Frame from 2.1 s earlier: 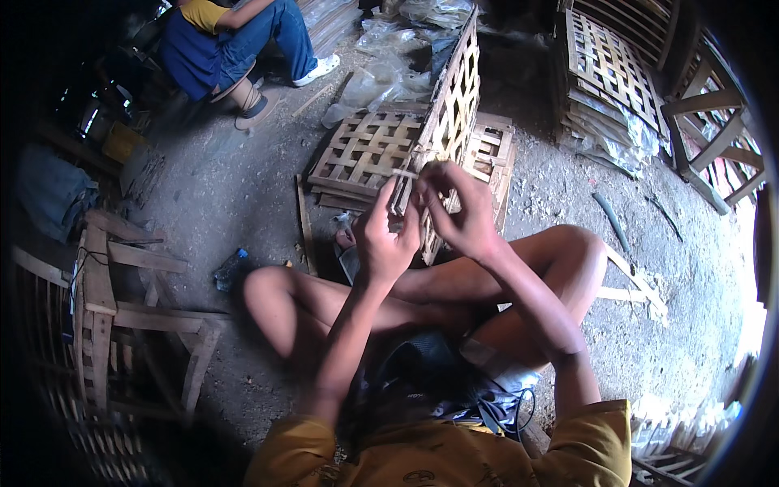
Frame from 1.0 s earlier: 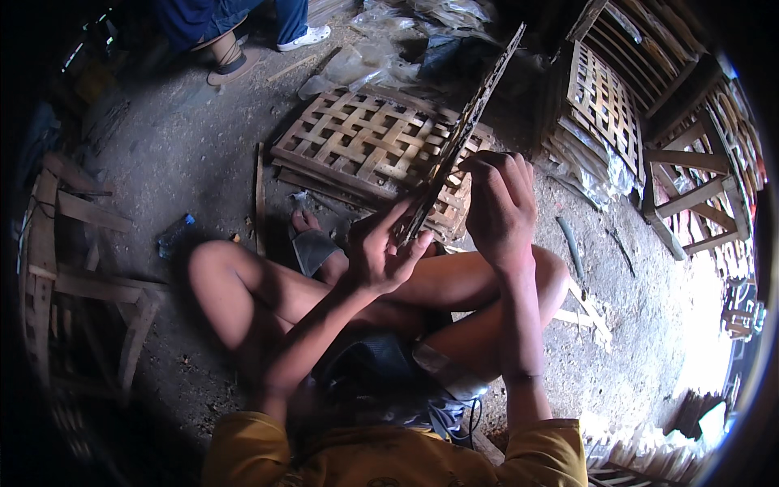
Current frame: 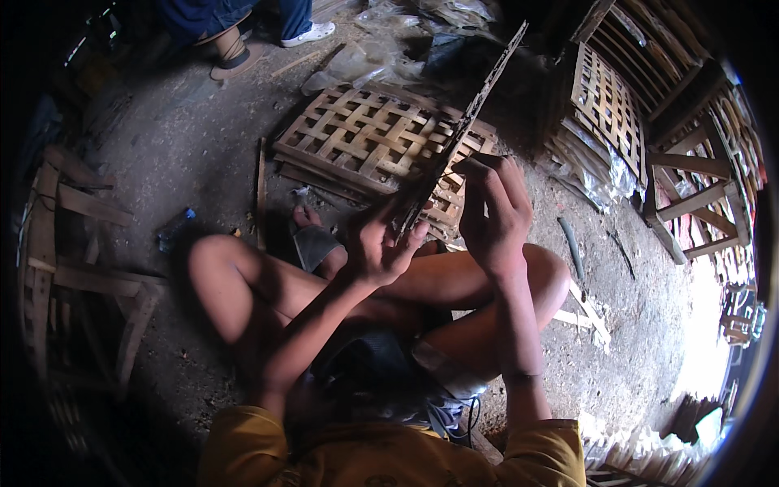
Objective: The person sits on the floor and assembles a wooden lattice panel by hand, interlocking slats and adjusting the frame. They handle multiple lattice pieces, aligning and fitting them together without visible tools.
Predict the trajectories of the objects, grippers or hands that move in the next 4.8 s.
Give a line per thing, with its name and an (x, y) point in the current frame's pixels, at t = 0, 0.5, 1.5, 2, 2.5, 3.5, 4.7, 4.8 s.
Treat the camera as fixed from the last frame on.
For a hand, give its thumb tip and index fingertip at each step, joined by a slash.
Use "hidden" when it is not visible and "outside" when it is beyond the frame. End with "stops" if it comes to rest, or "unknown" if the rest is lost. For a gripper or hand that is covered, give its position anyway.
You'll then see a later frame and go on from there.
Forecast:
woven wooden lattice panel: (466, 124) (468, 126) (473, 141) (466, 142) (462, 137) (465, 147) (439, 172) (438, 174)
left hand: (425, 223)/(422, 197) (428, 232)/(424, 195) (426, 236)/(422, 200) (430, 229)/(427, 193) (428, 234)/(426, 185) (460, 255)/(447, 206) (440, 240)/(450, 213) (437, 242)/(446, 216)
right hand: (467, 185)/(458, 168) (462, 188)/(455, 175) (454, 205)/(445, 190) (462, 193)/(453, 175) (447, 198)/(434, 184) (491, 196)/(476, 184) (462, 225)/(471, 217) (459, 226)/(468, 220)

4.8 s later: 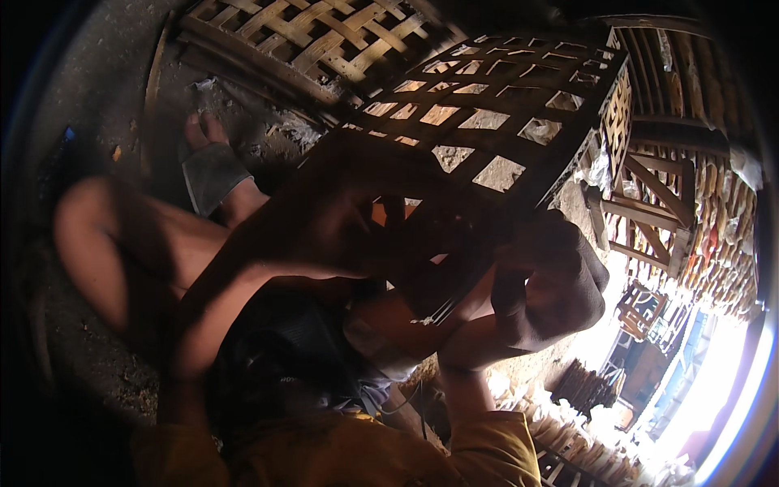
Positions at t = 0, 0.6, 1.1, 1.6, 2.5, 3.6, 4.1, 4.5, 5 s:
woven wooden lattice panel: (469, 134) (477, 126) (485, 126) (478, 135) (483, 122) (482, 122) (482, 121) (492, 105) (472, 95)
left hand: (428, 242)/(454, 204) (445, 235)/(462, 219) (444, 221)/(466, 206) (377, 101)/(387, 81) (431, 225)/(461, 202) (444, 236)/(470, 203) (448, 206)/(456, 178) (457, 188)/(474, 168) (485, 160)/(475, 159)
right hand: (498, 264)/(502, 242) (537, 253)/(516, 239) (531, 257)/(513, 244) (513, 286)/(506, 248) (515, 283)/(500, 249) (511, 280)/(499, 250) (509, 284)/(499, 253) (501, 281)/(492, 249) (499, 278)/(492, 247)

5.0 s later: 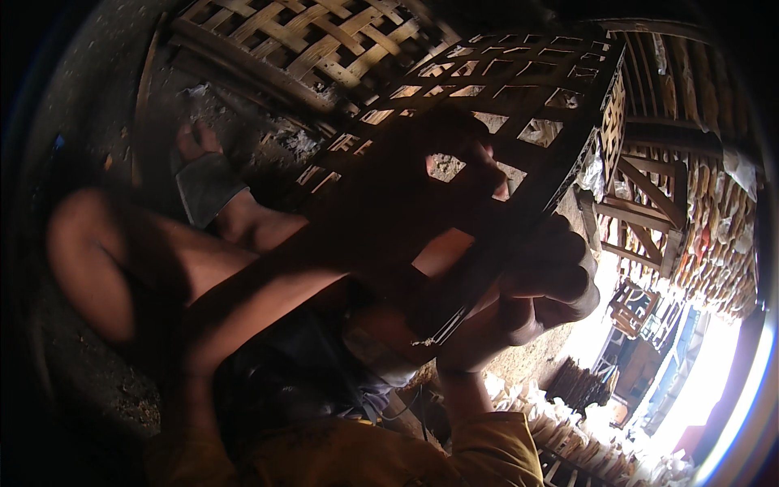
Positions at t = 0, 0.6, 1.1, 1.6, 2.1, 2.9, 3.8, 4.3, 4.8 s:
woven wooden lattice panel: (481, 122) (510, 138) (543, 138) (550, 143) (529, 136) (485, 148) (512, 153) (523, 126) (518, 138)
small thin wooden stick: hidden hidden hidden hidden (545, 215) (507, 222) (514, 210) (518, 203) hidden
left hand: (489, 185)/(478, 183) (459, 278)/(492, 175) (442, 281)/(476, 190) (434, 263)/(463, 174) (412, 273)/(436, 181) (407, 306)/(429, 221) (433, 309)/(453, 199) (413, 304)/(421, 160) (418, 304)/(437, 196)
right hand: (507, 313)/(497, 277) (484, 290)/(493, 260) (565, 267)/(583, 274) (467, 249)/(499, 224) (546, 246)/(551, 245) (511, 236)/(522, 230) (519, 194)/(536, 199) (530, 223)/(536, 220) (483, 234)/(506, 221)

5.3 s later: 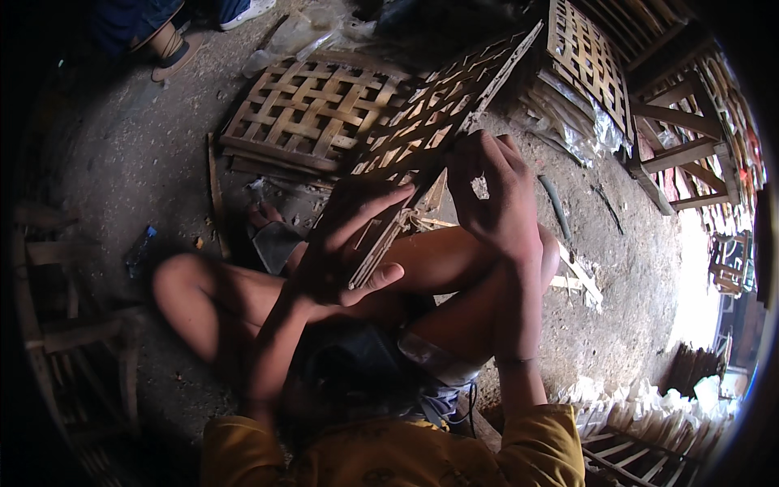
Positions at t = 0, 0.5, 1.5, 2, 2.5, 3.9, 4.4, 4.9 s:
woven wooden lattice panel: (428, 128) (440, 148) (430, 147) (436, 149) (427, 144) stops
small thin wooden stick: hidden hidden (491, 163) (489, 150) (500, 132) (511, 123) (452, 166) (431, 203)
left hand: (405, 273)/(402, 192) (388, 295)/(394, 222) (377, 287)/(381, 209) (385, 291)/(386, 218) (375, 285)/(376, 207) (362, 275)/(368, 202) (371, 285)/(372, 206) (378, 287)/(387, 225)
right hand: (456, 171)/(460, 163) (563, 141)/(553, 139) (515, 145)/(505, 158) (513, 148)/(504, 159) (516, 134)/(517, 152) (529, 119)/(523, 141) (460, 163)/(466, 169) (439, 211)/(440, 202)

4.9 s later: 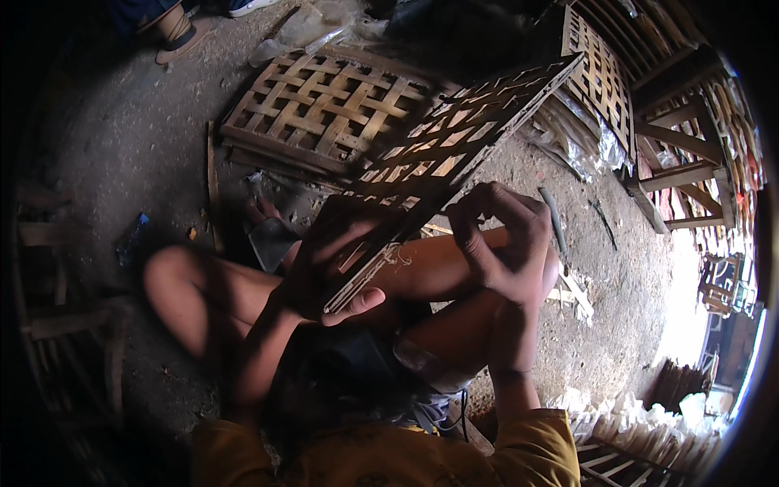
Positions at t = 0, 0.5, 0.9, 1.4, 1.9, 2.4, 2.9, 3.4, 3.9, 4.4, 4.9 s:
woven wooden lattice panel: (438, 156) (428, 172) (418, 138) (435, 142) (442, 147) (444, 145) (442, 145) (441, 145) (443, 143) (450, 156) (434, 150)
small thin wooden stick: (443, 213) (515, 186) (468, 181) (457, 166) (445, 180) hidden hidden hidden hidden hidden hidden
left hand: (384, 295)/(395, 232) (391, 355)/(420, 239) (359, 326)/(380, 192) (327, 308)/(378, 191) (323, 306)/(384, 197) (317, 326)/(391, 200) (343, 335)/(387, 196) (321, 330)/(388, 201) (332, 314)/(376, 193) (331, 351)/(395, 199) (349, 347)/(392, 200)
right hand: (451, 222)/(453, 213) (531, 193)/(525, 188) (476, 204)/(485, 193) (478, 188)/(475, 170) (464, 196)/(460, 178) (450, 210)/(442, 193) (436, 217)/(427, 200) (451, 194)/(438, 181) (480, 175)/(474, 165) (454, 204)/(444, 190) (433, 218)/(425, 203)

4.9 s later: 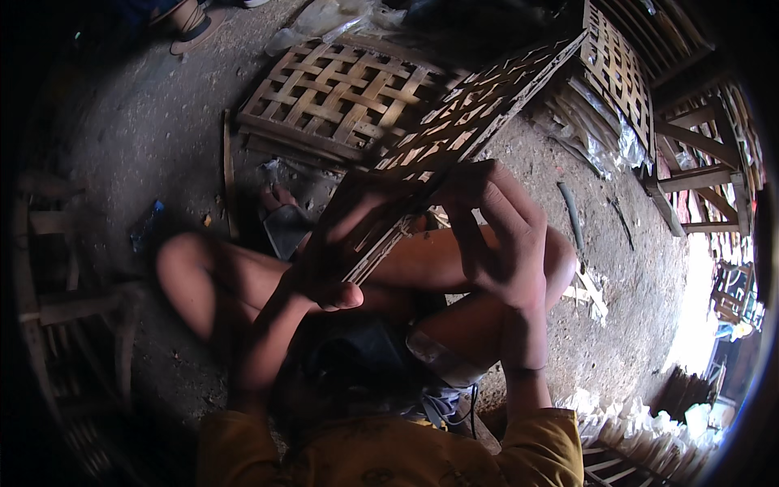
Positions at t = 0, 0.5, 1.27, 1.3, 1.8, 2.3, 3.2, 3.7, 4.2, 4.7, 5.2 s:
woven wooden lattice panel: (453, 136) (457, 135) (461, 137) (461, 136) (457, 133) (456, 137) (480, 123) (483, 127) (461, 131) (394, 156) (401, 155)
small thin wooden stick: hidden hidden hidden hidden (483, 157) (511, 165) (458, 171) (461, 164) (464, 159) (425, 207) (408, 204)
left hand: (360, 336)/(410, 187) (350, 326)/(408, 186) (353, 319)/(409, 192) (352, 318)/(409, 193) (355, 306)/(394, 186) (342, 311)/(395, 186) (438, 177)/(439, 146) (445, 176)/(441, 141) (405, 223)/(424, 158) (342, 240)/(361, 171) (351, 248)/(372, 184)
right hand: (451, 207)/(443, 190) (463, 192)/(455, 175) (474, 193)/(462, 178) (474, 192)/(463, 177) (499, 166)/(495, 151) (522, 174)/(523, 164) (487, 172)/(475, 164) (508, 163)/(500, 155) (492, 172)/(485, 159) (438, 229)/(441, 212) (419, 222)/(419, 214)

